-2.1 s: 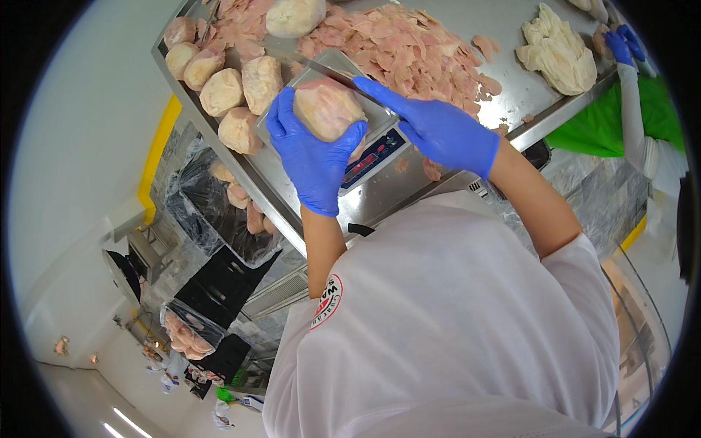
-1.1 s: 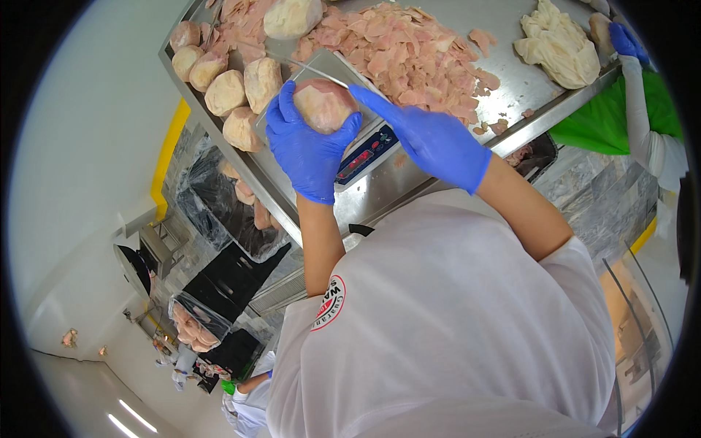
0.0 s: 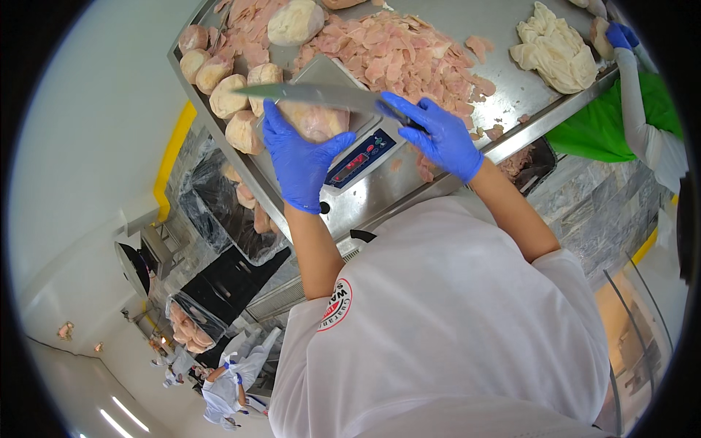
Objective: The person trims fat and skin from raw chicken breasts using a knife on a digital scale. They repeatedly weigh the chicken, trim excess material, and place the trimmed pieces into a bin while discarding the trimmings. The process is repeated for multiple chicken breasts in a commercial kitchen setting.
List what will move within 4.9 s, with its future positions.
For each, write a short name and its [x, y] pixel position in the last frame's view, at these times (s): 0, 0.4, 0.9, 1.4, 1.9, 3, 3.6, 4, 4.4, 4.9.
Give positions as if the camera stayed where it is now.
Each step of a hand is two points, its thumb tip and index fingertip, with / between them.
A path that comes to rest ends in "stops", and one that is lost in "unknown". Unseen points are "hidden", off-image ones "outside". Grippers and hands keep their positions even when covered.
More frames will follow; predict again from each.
large chef's knife with black handle: [345, 100] [354, 132] [328, 132] [303, 131] [310, 130] [313, 129] [358, 63] [380, 64] [363, 97] [335, 116]
pink chicken breast with pale skin: [318, 116] [309, 115] [312, 109] [309, 104] [313, 105] [316, 107] [326, 111] [319, 113] [320, 114] [321, 106]
left hand: [351, 137]/[270, 99] [347, 141]/[271, 104] [346, 145]/[274, 94] [340, 146]/[278, 87] [340, 145]/[286, 86] [336, 131]/[289, 86] [346, 142]/[294, 85] [340, 133]/[265, 88] [344, 118]/[287, 87] [346, 126]/[299, 85]
right hand: [400, 133]/[388, 95] [393, 144]/[398, 98] [370, 134]/[371, 83] [345, 129]/[338, 81] [360, 126]/[356, 75] [367, 137]/[361, 82] [395, 88]/[405, 67] [416, 98]/[426, 71] [425, 128]/[439, 86] [381, 124]/[384, 76]

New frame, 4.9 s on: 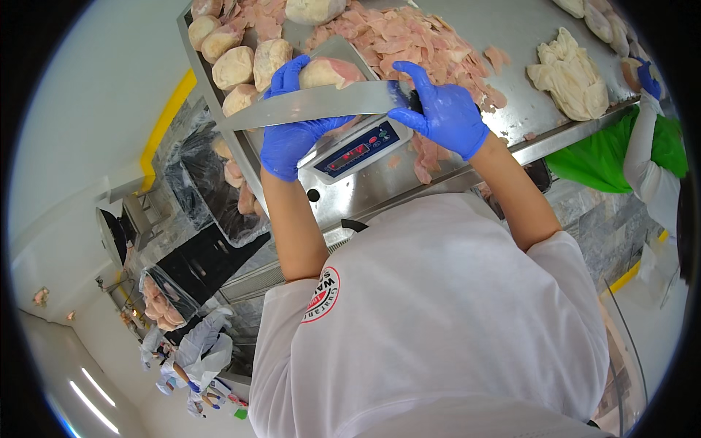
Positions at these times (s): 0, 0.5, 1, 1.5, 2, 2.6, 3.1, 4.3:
large chef's knife with black handle: [345, 101] [346, 99] [318, 53] [376, 125] [311, 81] [300, 55] [308, 50] [402, 62]
pink chicken breast with pale skin: [332, 88] [340, 96] [346, 107] [347, 101] [349, 106] [330, 100] [340, 99] [339, 94]
left hand: [355, 112]/[312, 62] [356, 127]/[314, 56] [357, 143]/[301, 70] [378, 130]/[316, 66] [376, 133]/[323, 65] [340, 127]/[303, 54] [352, 129]/[314, 64] [361, 113]/[338, 47]
right hand: [392, 116]/[402, 69] [411, 99]/[401, 63] [368, 81]/[370, 51] [423, 147]/[425, 109] [368, 100]/[366, 67] [348, 90]/[341, 56] [355, 75]/[348, 48] [416, 124]/[435, 80]

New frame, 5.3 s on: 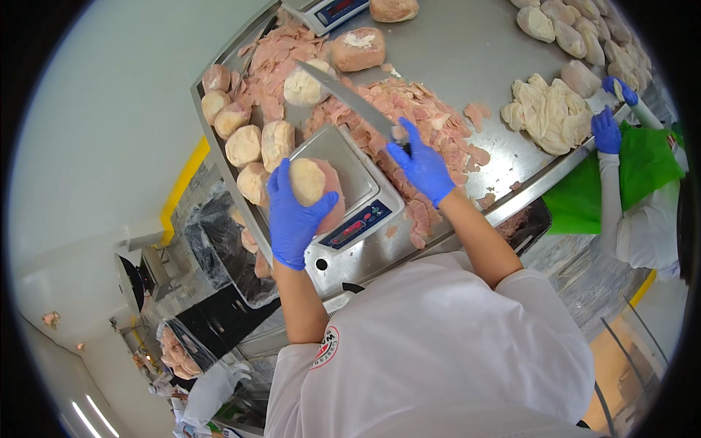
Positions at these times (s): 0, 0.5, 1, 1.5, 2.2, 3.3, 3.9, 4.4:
large chef's knife with black handle: [370, 113] [405, 132] [417, 135] stops
pink chicken breast with pale skin: [311, 194] [310, 190] [306, 191] [243, 250] stops
chicken breast covered in whitish skin: [309, 84] [309, 84] [309, 84] [309, 84] [343, 72] hidden hidden hidden
round pink chicken breast: [393, 9] [393, 9] [393, 9] [393, 9] [393, 9] [399, 17] [488, 114] [355, 162]
left hand: [332, 196]/[286, 158] [273, 233]/[257, 218] [284, 249]/[283, 229] [226, 277]/[236, 258] [325, 64]/[333, 63] [391, 123]/[389, 112] [489, 188]/[485, 173] [385, 190]/[316, 181]
right hand: [389, 149]/[406, 121] [420, 137]/[434, 105] [288, 207]/[296, 163] [312, 124]/[310, 100] [325, 63]/[333, 55] [380, 14]/[382, 5] [489, 96]/[483, 87] [346, 133]/[346, 118]

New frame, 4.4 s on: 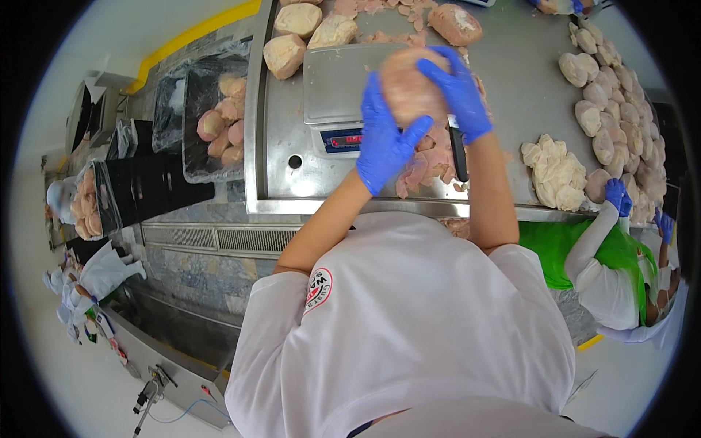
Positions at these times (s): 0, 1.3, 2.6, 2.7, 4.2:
large chef's knife with black handle: [455, 129] [455, 102] [381, 94] [377, 96] [358, 25]
round pink chicken breast: [414, 85] [338, 77] [346, 84] [346, 83] [367, 94]
left hand: [428, 121]/[372, 75] [302, 77]/[293, 63] [348, 88]/[313, 50] [348, 89]/[314, 49] [368, 101]/[346, 48]
right hand: [425, 60]/[426, 52] [455, 139]/[480, 118] [417, 123]/[436, 86] [414, 128]/[435, 90] [385, 57]/[398, 30]

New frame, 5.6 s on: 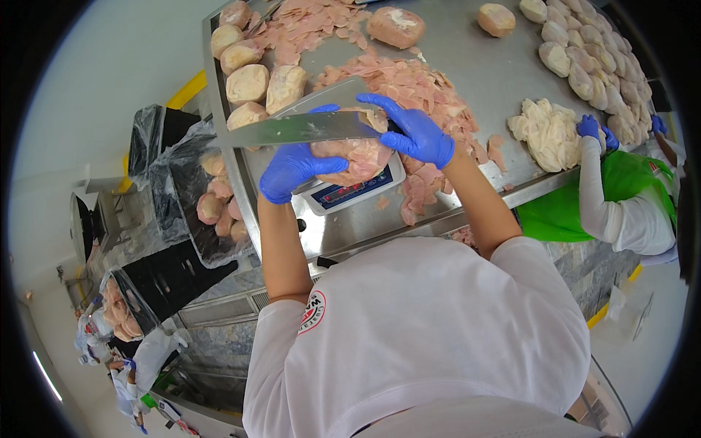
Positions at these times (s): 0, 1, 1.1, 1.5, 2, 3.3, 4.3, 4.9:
large chef's knife with black handle: [329, 127] [305, 119] [304, 112] [324, 93] [324, 139] [410, 78] [316, 122] [344, 140]
round pink chicken breast: [352, 149] [330, 137] [329, 138] [331, 137] [332, 132] [325, 141] [335, 144] [335, 140]
thin chicken trimmings: [373, 118] [358, 112] [355, 110] [371, 115] [372, 128] [425, 93] [361, 114] [394, 144]
left hand: [348, 164]/[332, 107] [331, 147]/[321, 97] [329, 145]/[317, 95] [329, 142]/[309, 84] [338, 143]/[311, 88] [311, 140]/[259, 106] [343, 168]/[327, 100] [344, 149]/[309, 105]
right hand: [380, 141]/[367, 101] [355, 137]/[345, 94] [350, 131]/[342, 93] [357, 130]/[357, 93] [367, 152]/[362, 101] [400, 114]/[411, 76] [360, 138]/[352, 98] [387, 163]/[380, 120]

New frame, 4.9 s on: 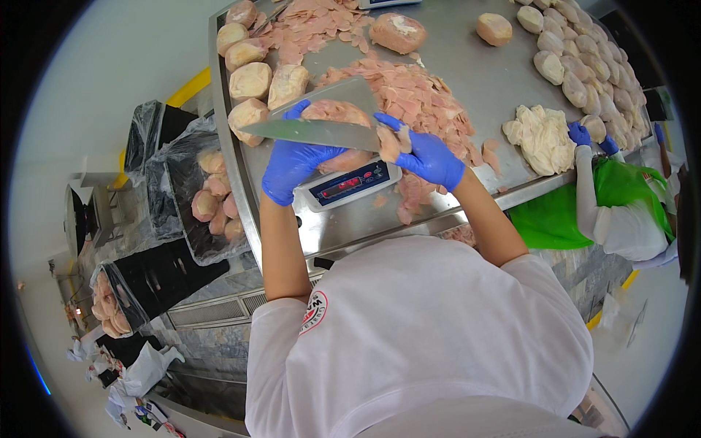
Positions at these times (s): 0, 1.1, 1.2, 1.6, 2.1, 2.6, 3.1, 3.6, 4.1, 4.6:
large chef's knife with black handle: [345, 135] [413, 76] [429, 64] [414, 112] [340, 116] [326, 103] [345, 113] [419, 101] [426, 95] [361, 103]
round pink chicken breast: [337, 134] [341, 137] [341, 137] [343, 137] [348, 138] [344, 141] [337, 139] [336, 140] [336, 140] [348, 145]
thin chicken trimmings: [394, 140] [434, 98] [452, 91] [443, 125] [392, 126] [377, 114] [391, 131] [424, 128] [452, 126] [406, 116]
left hand: [345, 143]/[313, 100] [326, 145]/[270, 98] [327, 144]/[269, 97] [347, 140]/[291, 94] [363, 149]/[329, 95] [348, 154]/[335, 95] [351, 138]/[318, 94] [324, 126]/[280, 84] [340, 143]/[290, 98] [363, 156]/[318, 107]
right hand: [387, 159]/[381, 118] [412, 105]/[415, 79] [427, 96]/[428, 67] [415, 138]/[426, 97] [376, 147]/[376, 103] [369, 134]/[359, 96] [379, 139]/[379, 109] [420, 113]/[415, 110] [428, 133]/[439, 109] [392, 132]/[396, 103]

